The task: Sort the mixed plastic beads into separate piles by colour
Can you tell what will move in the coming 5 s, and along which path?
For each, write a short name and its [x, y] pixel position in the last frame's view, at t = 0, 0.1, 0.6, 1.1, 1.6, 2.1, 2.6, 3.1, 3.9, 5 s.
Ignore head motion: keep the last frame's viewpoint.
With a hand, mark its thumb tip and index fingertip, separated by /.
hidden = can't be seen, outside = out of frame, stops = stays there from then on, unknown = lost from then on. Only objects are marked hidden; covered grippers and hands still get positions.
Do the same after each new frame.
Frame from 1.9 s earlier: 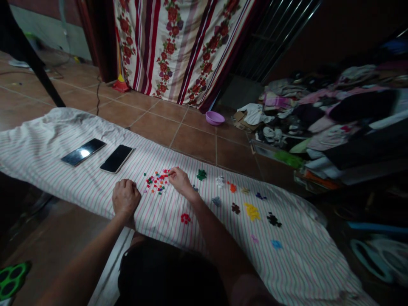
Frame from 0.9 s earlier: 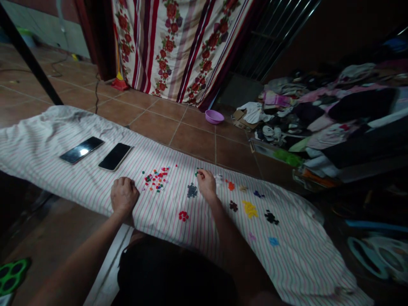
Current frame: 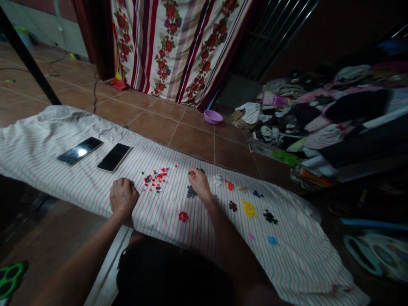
dark green bead: [189, 173] [201, 172] hidden hidden hidden hidden hidden hidden hidden hidden
dark purple bead: hidden hidden hidden hidden hidden [163, 180] [205, 194] [263, 197] hidden hidden
right hand: [191, 176]/[188, 173] [202, 174]/[199, 171] [208, 174]/[203, 170] [160, 189]/[158, 187] [160, 190]/[156, 189] [164, 186]/[162, 182] [207, 196]/[204, 192] [268, 200]/[262, 195] [178, 192]/[176, 191] [207, 173]/[203, 171]

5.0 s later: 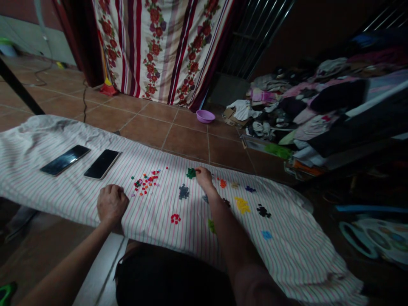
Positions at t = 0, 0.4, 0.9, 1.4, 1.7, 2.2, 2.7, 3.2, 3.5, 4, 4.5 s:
dark green bead: hidden hidden [143, 175] [189, 166] hidden hidden hidden hidden hidden hidden hidden
dark green bead: hidden hidden hidden hidden hidden hidden [135, 182] [187, 168] hidden hidden hidden
right hand: [198, 172]/[194, 170] [183, 170]/[178, 168] [145, 177]/[142, 178] [189, 167]/[186, 164] [196, 171]/[192, 166] [166, 175]/[160, 174] [138, 183]/[136, 184] [188, 168]/[185, 167] [197, 168]/[193, 167] [159, 170]/[155, 170] [138, 173]/[134, 173]

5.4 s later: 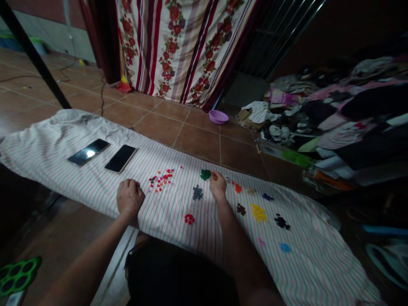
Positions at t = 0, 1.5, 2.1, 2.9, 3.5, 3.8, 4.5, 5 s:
brown bead: hidden hidden hidden hidden hidden [151, 178] [234, 208] [245, 211]
right hand: [213, 178]/[210, 172] [257, 193]/[252, 190] [254, 220]/[248, 214] [251, 218]/[246, 212] [156, 179]/[152, 176] [155, 178]/[152, 178] [234, 212]/[231, 206] [248, 217]/[243, 211]

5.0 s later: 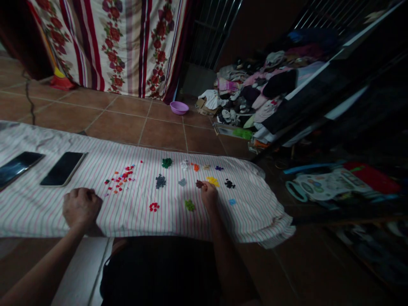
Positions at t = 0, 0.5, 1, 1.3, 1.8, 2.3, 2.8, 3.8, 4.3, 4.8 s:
brown bead: hidden hidden hidden hidden hidden [108, 176] [194, 189] hidden hidden hidden
left hand: [93, 193]/[91, 193] [92, 193]/[91, 193] [91, 193]/[91, 193] [90, 193]/[92, 193] [90, 192]/[93, 192] [90, 193]/[92, 193] [92, 195]/[92, 194] [133, 232]/[135, 225] [141, 183]/[144, 181] [97, 187]/[92, 184]
right hand: [205, 187]/[201, 184] [205, 188]/[201, 182] [204, 187]/[201, 180] [198, 181]/[195, 176] [109, 182]/[103, 180] [108, 178]/[106, 177] [194, 194]/[192, 190] [222, 192]/[220, 187] [182, 169]/[179, 165] [173, 166]/[171, 164]

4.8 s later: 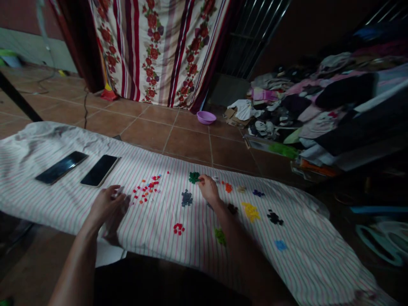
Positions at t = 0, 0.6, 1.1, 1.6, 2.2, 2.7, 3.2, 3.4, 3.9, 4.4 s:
red bead: [168, 173] [168, 173] [166, 172] [207, 198] [182, 227] hidden hidden hidden hidden hidden
red bead: hidden hidden hidden hidden hidden hidden hidden [156, 180] [159, 183] [176, 227]
left hand: [123, 195]/[119, 190] [136, 209]/[131, 190] [137, 202]/[134, 187] unknown
right hand: [200, 183]/[197, 180] [173, 180]/[168, 177] [169, 175]/[165, 174] [207, 203]/[203, 199] [186, 232]/[181, 226] [183, 230]/[178, 221] [158, 184]/[154, 183] [157, 184]/[153, 183] [160, 185]/[158, 182] [178, 229]/[172, 226]

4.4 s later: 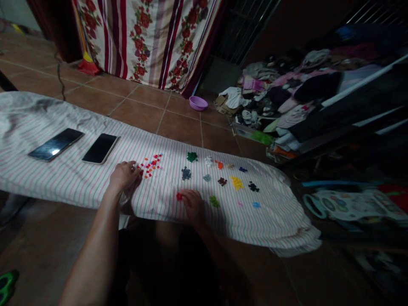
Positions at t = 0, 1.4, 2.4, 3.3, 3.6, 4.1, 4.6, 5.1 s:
red bead: hidden [159, 155] [184, 191] hidden hidden hidden hidden hidden
red bead: hidden hidden hidden [159, 163] [186, 188] hidden hidden hidden
left hand: [139, 168]/[134, 164] [138, 168]/[136, 166] [137, 167]/[134, 165] [134, 167]/[133, 167] [134, 168]/[132, 168] [126, 179]/[131, 176] [125, 176]/[127, 175] [124, 177]/[127, 176]
right hand: [183, 196]/[178, 194] [161, 156]/[157, 156] [188, 194]/[181, 189] [161, 165]/[158, 166] [189, 189]/[184, 188] [190, 197]/[185, 189] [155, 176]/[151, 173] [159, 170]/[157, 169]

